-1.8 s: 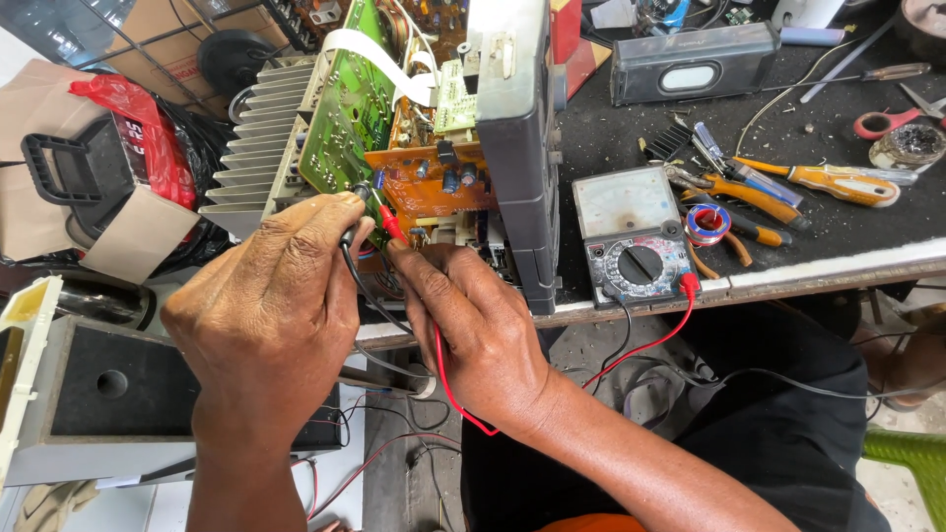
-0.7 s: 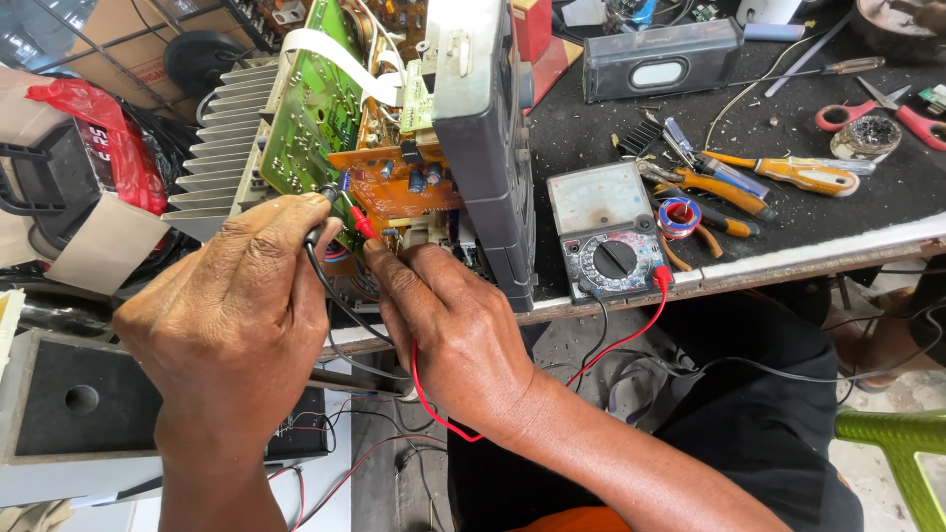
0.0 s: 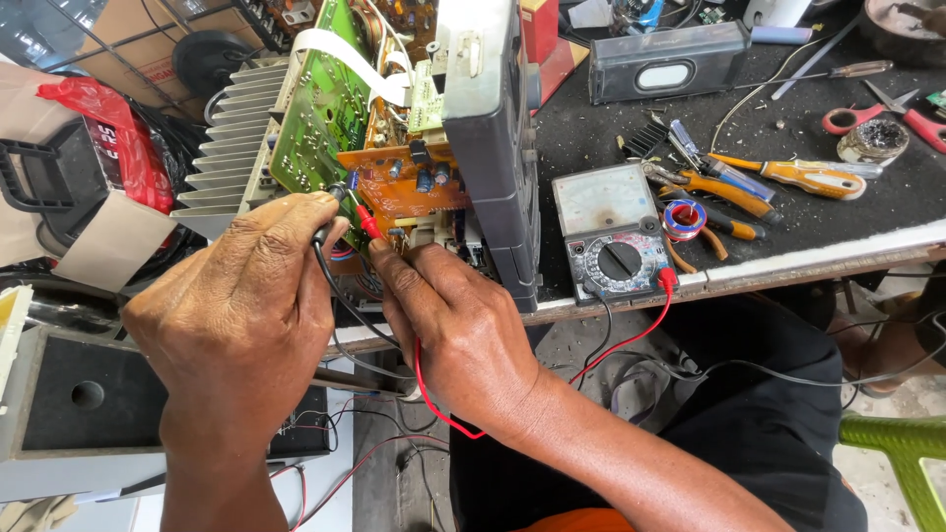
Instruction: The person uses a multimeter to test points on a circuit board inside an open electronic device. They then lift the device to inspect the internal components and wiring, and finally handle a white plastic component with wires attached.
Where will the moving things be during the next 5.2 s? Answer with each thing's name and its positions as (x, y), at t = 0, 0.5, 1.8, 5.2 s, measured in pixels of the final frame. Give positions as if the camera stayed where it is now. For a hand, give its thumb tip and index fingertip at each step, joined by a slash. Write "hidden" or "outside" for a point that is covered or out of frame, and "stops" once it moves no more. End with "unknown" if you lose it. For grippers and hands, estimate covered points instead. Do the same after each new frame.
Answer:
red test probe: (370, 225) (369, 224) (399, 224) hidden
black test probe: (328, 214) (329, 213) (341, 232) hidden
right hand: (389, 291)/(373, 244) (387, 288)/(374, 240) (388, 288)/(370, 243) outside

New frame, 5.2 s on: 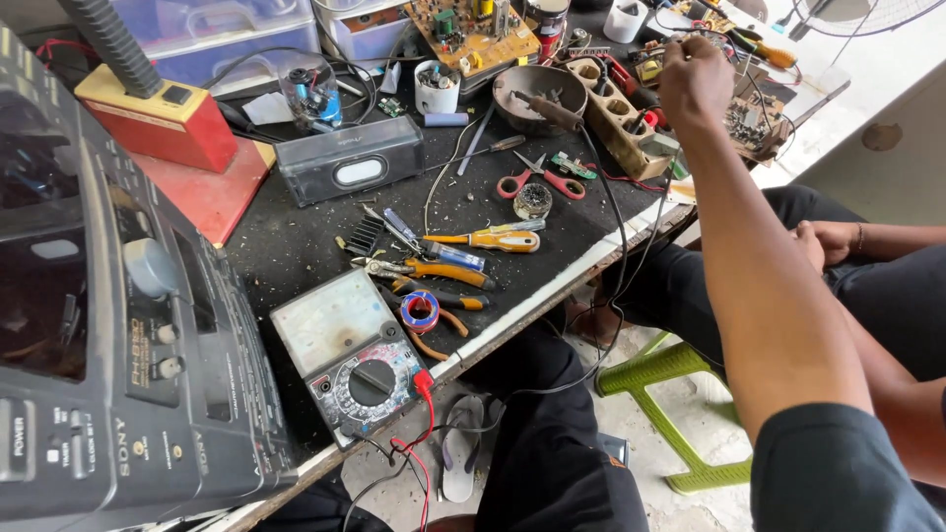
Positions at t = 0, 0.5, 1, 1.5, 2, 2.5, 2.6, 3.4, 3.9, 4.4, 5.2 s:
open Sony stereo unit: (103, 310) (103, 310) (103, 310) (103, 310) (103, 310) (103, 310) (103, 310) (103, 310) (103, 310) (103, 310) (124, 248)
analog multimeter: (350, 356) (350, 356) (350, 356) (350, 356) (350, 356) (350, 356) (350, 356) (350, 356) (350, 356) (345, 383) (451, 233)
thin metal-tipped tool with grey cord: (692, 47) (735, 204) (652, 439) (603, 500) (604, 521) outside outside (504, 209) (513, 203) (509, 231) (509, 231)
right hand: (671, 47)/(661, 65) (738, 218)/(724, 199) (626, 439)/(626, 409) (581, 527)/(578, 494) (642, 521)/(621, 506) outside outside (497, 215)/(495, 199) (509, 227)/(521, 203) outside/(350, 414) (419, 297)/(461, 243)

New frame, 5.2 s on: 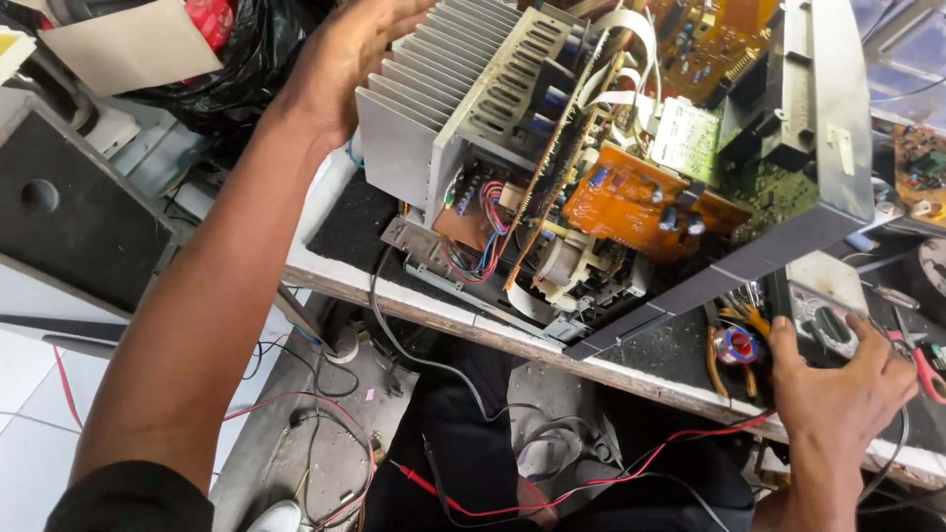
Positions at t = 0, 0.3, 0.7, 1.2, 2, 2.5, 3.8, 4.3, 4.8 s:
open Sony stereo unit: (606, 140) (596, 120) (591, 127) (594, 127) (585, 153) (590, 148) (600, 144) (588, 130) (600, 147)
left hand: outside outside outside outside outside/(503, 42) (371, 39)/(428, 61) (381, 141)/(425, 130) (502, 343)/(496, 198) (544, 317)/(526, 248)
right hand: (781, 325)/(855, 321) (778, 316)/(853, 309) (628, 283)/(753, 239) (675, 229)/(743, 207) (721, 236)/(713, 225) (761, 191)/(729, 197) (740, 247)/(737, 199) (719, 263)/(728, 217) (708, 271)/(682, 276)

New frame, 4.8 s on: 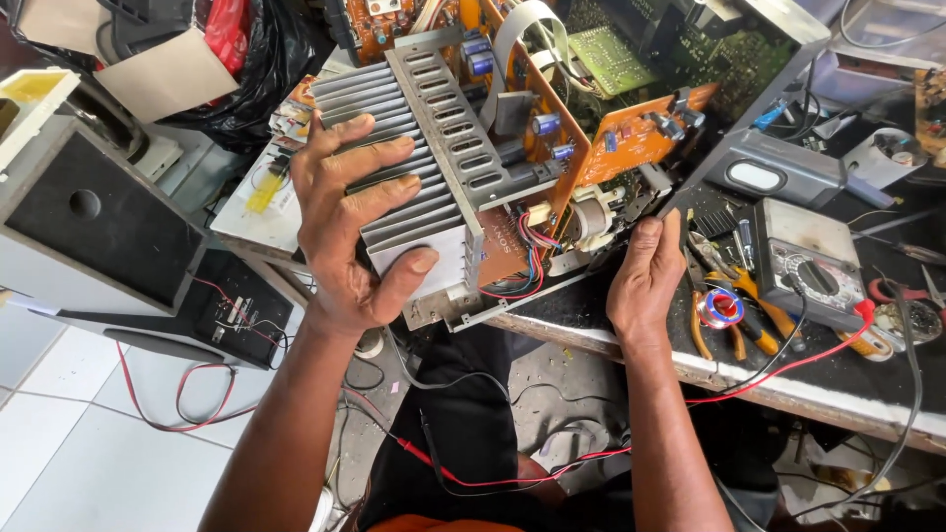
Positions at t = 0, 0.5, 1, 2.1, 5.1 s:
open Sony stereo unit: (532, 111) (509, 126) (514, 125) (529, 114) hidden
left hand: (425, 252)/(414, 194) (420, 267)/(413, 207) (427, 267)/(420, 212) (442, 251)/(431, 193) unknown
right hand: (654, 225)/(638, 236) (649, 231)/(631, 227) (653, 233)/(645, 209) (661, 223)/(644, 234) outside

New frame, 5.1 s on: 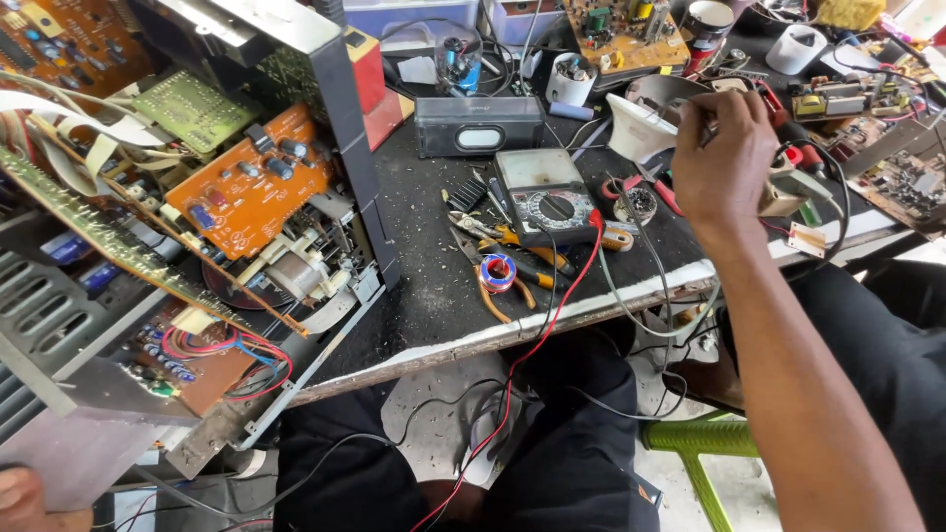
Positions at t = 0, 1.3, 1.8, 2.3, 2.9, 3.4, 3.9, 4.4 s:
open Sony stereo unit: hidden hidden hidden (90, 248) (118, 247) (164, 280) (139, 282) (125, 306)
white plastic cone component with wires: (643, 130) (607, 135) (600, 155) stops
right hand: (684, 110)/(687, 109) (640, 195)/(666, 150) (643, 219)/(639, 198) (666, 374)/(631, 339) (276, 419)/(287, 387) (258, 368)/(270, 366) (275, 359)/(287, 373) (265, 368)/(279, 379)

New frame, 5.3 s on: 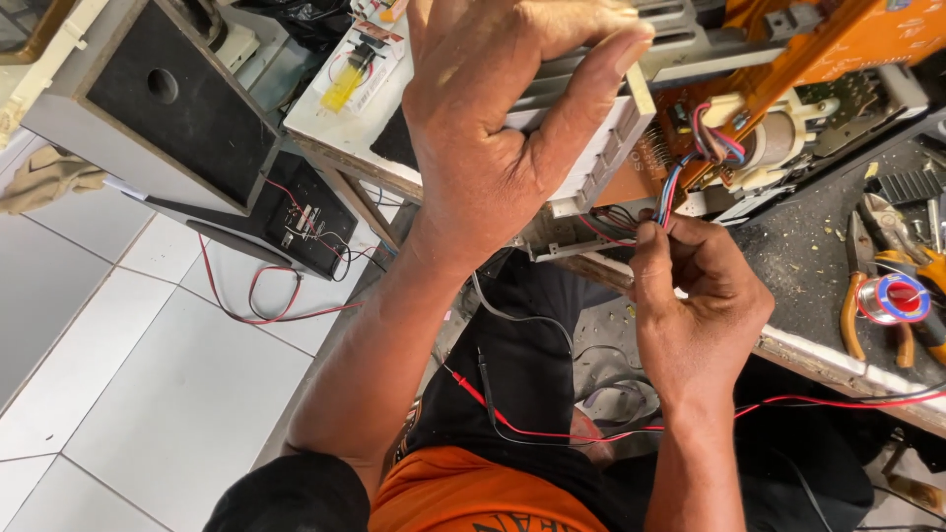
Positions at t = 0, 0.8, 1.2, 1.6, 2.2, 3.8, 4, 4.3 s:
open Sony stereo unit: (717, 74) outside outside outside outside hidden hidden hidden
left hand: (629, 37)/(627, 43) (621, 44)/(606, 52) (618, 49)/(593, 42) (603, 43)/(577, 42) (619, 50)/(612, 65) unknown
right hand: (655, 225)/(654, 229) (664, 172)/(695, 170) (700, 153)/(714, 164) (692, 158)/(696, 177) (702, 167)/(715, 167) (608, 406)/(603, 394) (635, 408)/(632, 401) (920, 478)/(906, 473)

